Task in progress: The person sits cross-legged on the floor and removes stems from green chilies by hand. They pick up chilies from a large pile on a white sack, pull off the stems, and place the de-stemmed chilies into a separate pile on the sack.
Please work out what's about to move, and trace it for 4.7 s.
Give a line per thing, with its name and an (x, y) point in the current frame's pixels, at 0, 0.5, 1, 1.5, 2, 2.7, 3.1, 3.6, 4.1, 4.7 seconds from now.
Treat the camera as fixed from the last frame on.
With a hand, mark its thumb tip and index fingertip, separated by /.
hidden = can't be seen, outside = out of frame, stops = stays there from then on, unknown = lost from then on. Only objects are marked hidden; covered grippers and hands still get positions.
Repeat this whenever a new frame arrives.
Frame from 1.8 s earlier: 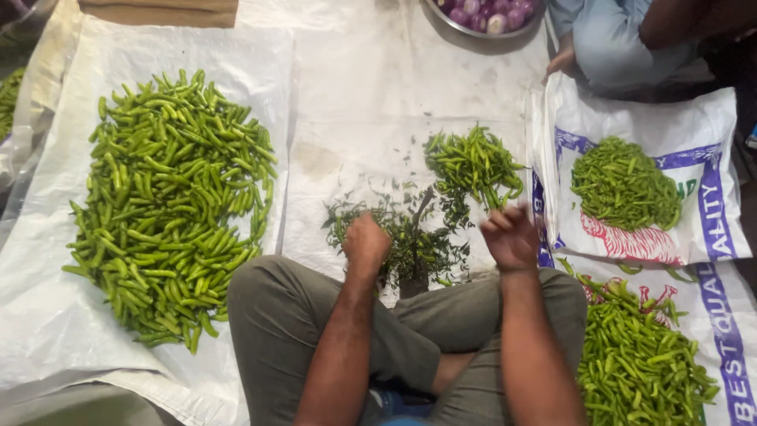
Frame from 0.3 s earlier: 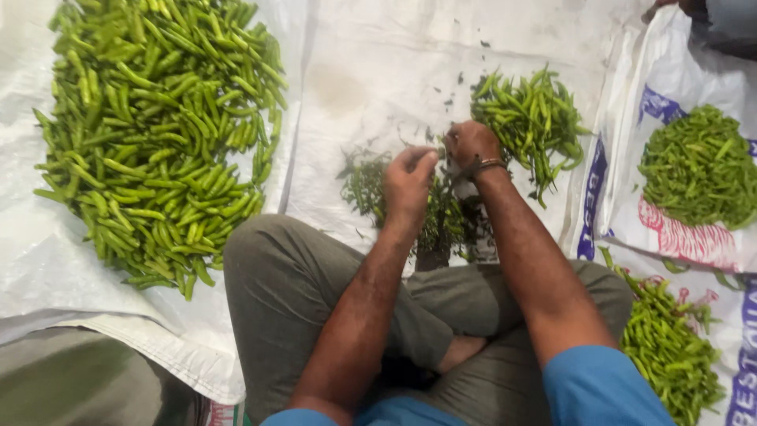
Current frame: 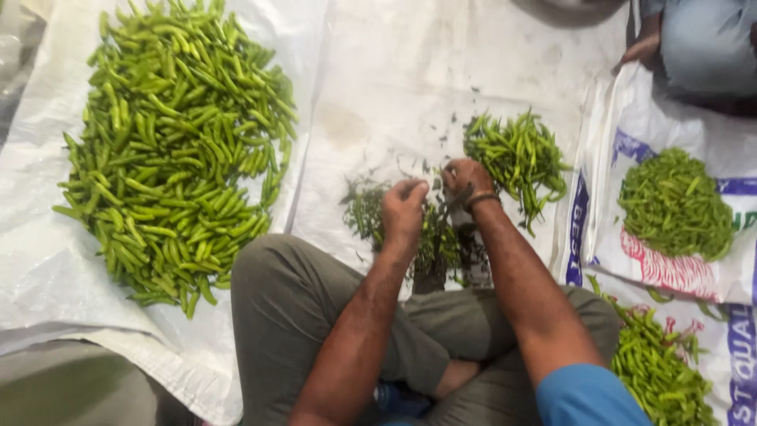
left hand: (425, 185)/(425, 180) (431, 182)/(431, 177) (432, 184)/(434, 181) (429, 185)/(431, 181) (422, 183)/(422, 181) (419, 182)/(421, 178) (421, 179)/(422, 177) (424, 179)/(426, 176) (447, 189)/(447, 185) (467, 228)/(465, 223)
right hand: (443, 173)/(446, 172) (527, 167)/(508, 166) (482, 178)/(479, 173) (515, 171)/(518, 168) (443, 176)/(441, 172) (487, 203)/(494, 200) (478, 212)/(478, 211) (494, 184)/(498, 179) (496, 191)/(497, 184) (513, 219)/(501, 221)

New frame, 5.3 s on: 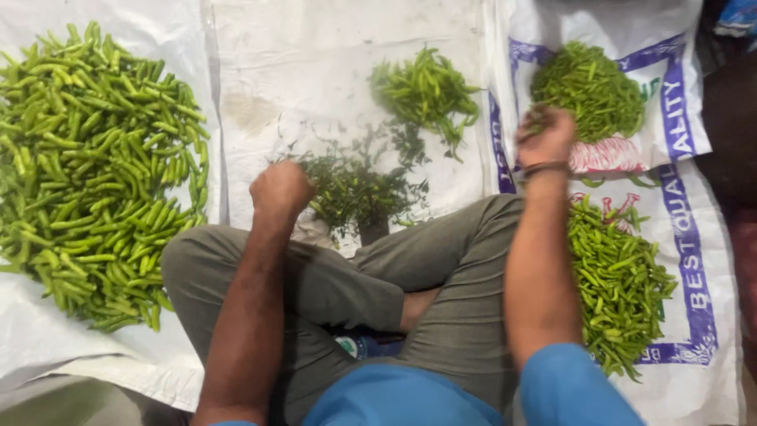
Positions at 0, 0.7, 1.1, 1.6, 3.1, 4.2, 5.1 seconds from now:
handful of small green chili pieces: hidden hidden hidden (385, 169) hidden (445, 133) (401, 145)
left hand: (301, 182)/(296, 183) (315, 172)/(308, 170) (338, 174)/(339, 175) (365, 176)/(368, 176) (342, 189)/(332, 186) stops
right hand: (556, 108)/(542, 109) (407, 151)/(415, 147) (401, 150)/(403, 140) (386, 172)/(384, 169) (418, 152)/(426, 145) (444, 121)/(439, 123) (382, 149)/(389, 146)

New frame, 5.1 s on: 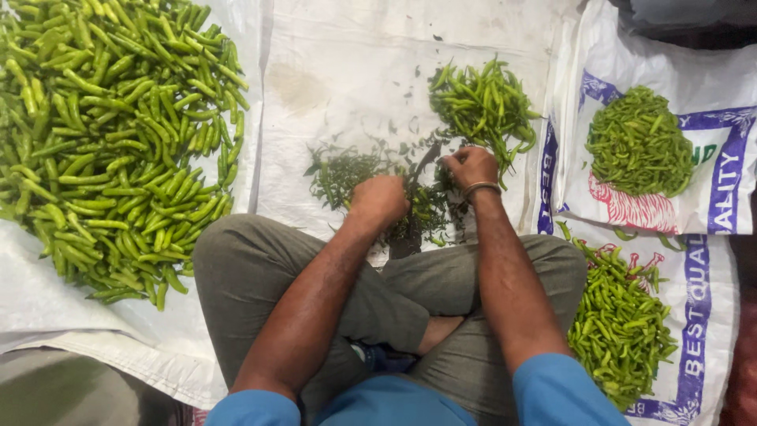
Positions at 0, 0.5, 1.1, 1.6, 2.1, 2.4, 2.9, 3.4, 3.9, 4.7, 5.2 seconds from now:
handful of small green chili pieces: (473, 166) (445, 172) hidden hidden (474, 140) hidden hidden hidden hidden hidden hidden
left hand: (401, 204)/(396, 194) (441, 177)/(438, 169) (418, 188)/(405, 189) (406, 192)/(390, 191) (408, 193)/(391, 191) (409, 196)/(391, 194) (411, 199)/(395, 193) (406, 199)/(390, 193) (396, 180)/(378, 185) (387, 173)/(372, 175) (385, 173)/(372, 179)
right hand: (445, 163)/(451, 160) (455, 162)/(451, 165) (439, 182)/(437, 176) (448, 127)/(453, 126) (479, 128)/(476, 138) (455, 130)/(462, 128) (456, 129)/(457, 128) (447, 134)/(446, 137) (428, 144)/(427, 144) (407, 171)/(409, 163) (399, 179)/(399, 167)

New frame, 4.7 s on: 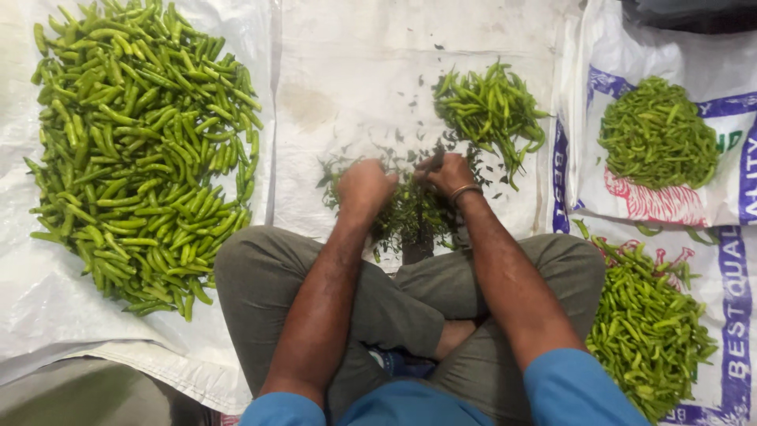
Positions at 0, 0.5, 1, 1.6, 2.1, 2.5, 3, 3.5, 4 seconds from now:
handful of small green chili pieces: hidden hidden (479, 180) (475, 190) (470, 195) (468, 194) (471, 202) (463, 199) (456, 196)
left hand: (397, 177)/(383, 179) (396, 176)/(383, 183) (387, 159)/(377, 169) (410, 158)/(403, 161) (458, 195)/(463, 192) (444, 154)/(446, 154) (468, 194)/(475, 185) (458, 210)/(459, 207) (449, 157)/(454, 161)
right hand: (419, 175)/(420, 168) (410, 183)/(410, 172) (507, 151)/(467, 156) (533, 168)/(471, 160) (521, 168)/(458, 162) (520, 171)/(458, 165) (529, 172)/(458, 162) (511, 176)/(443, 169) (511, 172)/(446, 165)

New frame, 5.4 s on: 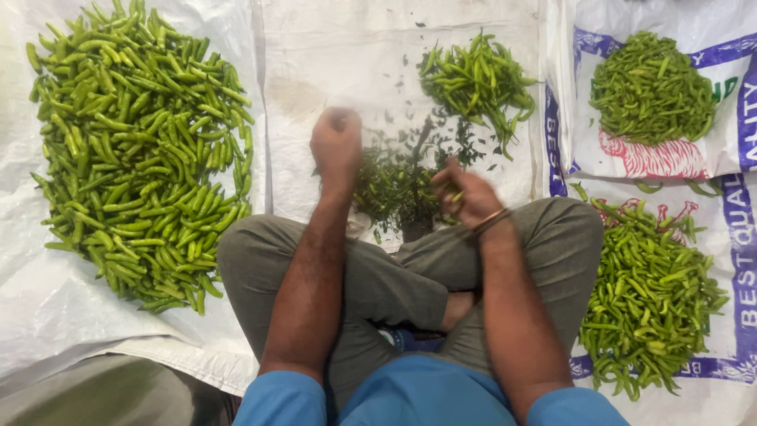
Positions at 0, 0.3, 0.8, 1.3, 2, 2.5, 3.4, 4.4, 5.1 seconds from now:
green chili: hidden hidden hidden hidden hidden hidden hidden (523, 131) (445, 164)
left hand: (352, 117)/(353, 118) (355, 121)/(355, 121) (370, 134)/(368, 146) (375, 137)/(372, 146) (375, 138)/(374, 146) (424, 163)/(421, 158) (385, 161)/(378, 152) (392, 160)/(385, 158) (403, 160)/(404, 162)
right hand: (452, 162)/(441, 185) (647, 124)/(601, 125) (484, 195)/(486, 192) (443, 211)/(453, 212) (431, 163)/(433, 165) (434, 167)/(440, 162) (535, 132)/(531, 123) (509, 130)/(508, 124) (432, 166)/(432, 161)

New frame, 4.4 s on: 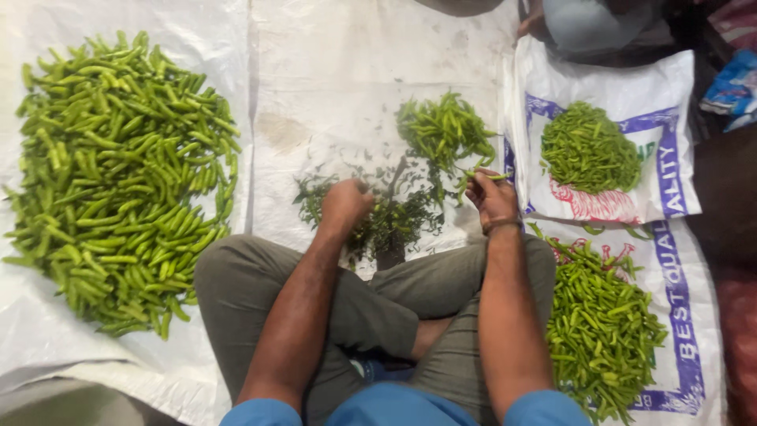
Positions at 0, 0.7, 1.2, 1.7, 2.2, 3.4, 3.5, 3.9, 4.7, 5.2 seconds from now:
green chili: (488, 176) (420, 202) (423, 197) (394, 197) hidden hidden hidden hidden hidden hidden
green chili: hidden hidden hidden hidden (448, 194) (408, 191) (407, 195) (403, 197) (395, 199) hidden
left hand: (371, 196)/(365, 195) (382, 198)/(382, 199) (388, 197)/(381, 198) (392, 200)/(393, 192) (293, 160)/(289, 157) (373, 185)/(374, 186) (380, 185)/(380, 187) (383, 190)/(381, 191) (387, 203)/(387, 198) (338, 161)/(330, 156)
right hand: (477, 175)/(476, 170) (408, 204)/(408, 200) (421, 199)/(424, 196) (408, 197)/(406, 196) (483, 171)/(483, 170) (420, 191)/(420, 190) (415, 191)/(415, 191) (411, 189)/(412, 190) (400, 199)/(399, 200) (465, 186)/(474, 191)

